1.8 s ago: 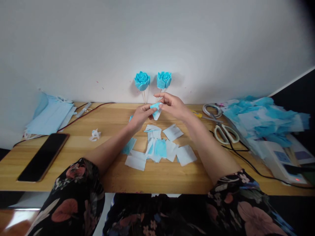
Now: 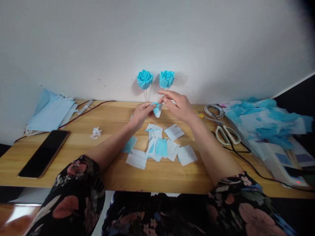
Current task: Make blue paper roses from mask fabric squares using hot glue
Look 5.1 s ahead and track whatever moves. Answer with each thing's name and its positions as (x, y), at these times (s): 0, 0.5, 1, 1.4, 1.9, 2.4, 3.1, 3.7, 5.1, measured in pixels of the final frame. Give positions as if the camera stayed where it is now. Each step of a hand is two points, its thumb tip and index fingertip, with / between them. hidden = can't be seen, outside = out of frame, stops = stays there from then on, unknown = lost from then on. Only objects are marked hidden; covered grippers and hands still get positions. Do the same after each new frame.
right hand: (164, 100)/(155, 93) (163, 101)/(154, 95) (162, 103)/(156, 92) (163, 102)/(156, 92) (163, 103)/(156, 93) (161, 104)/(154, 95) (161, 103)/(153, 95) (166, 97)/(161, 91) (161, 107)/(162, 109)

